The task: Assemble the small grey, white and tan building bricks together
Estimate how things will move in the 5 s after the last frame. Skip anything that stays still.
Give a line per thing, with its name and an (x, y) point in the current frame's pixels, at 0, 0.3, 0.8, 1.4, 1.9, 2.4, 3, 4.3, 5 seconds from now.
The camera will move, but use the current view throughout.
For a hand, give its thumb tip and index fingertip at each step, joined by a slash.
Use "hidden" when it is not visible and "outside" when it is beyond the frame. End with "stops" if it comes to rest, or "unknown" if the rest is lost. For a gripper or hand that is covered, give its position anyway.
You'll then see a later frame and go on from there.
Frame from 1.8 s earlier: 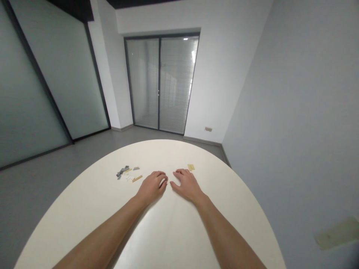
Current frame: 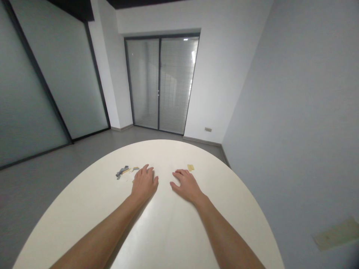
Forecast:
small white building brick: hidden (158, 174) (162, 175) (163, 176) (166, 178) stops
left hand: (156, 176)/(153, 169) (157, 176)/(159, 170) (157, 178)/(164, 172) (162, 178)/(164, 174) (164, 181)/(169, 178) (163, 180)/(165, 176) (164, 182)/(166, 177) (164, 178)/(166, 178) (164, 178)/(166, 179)

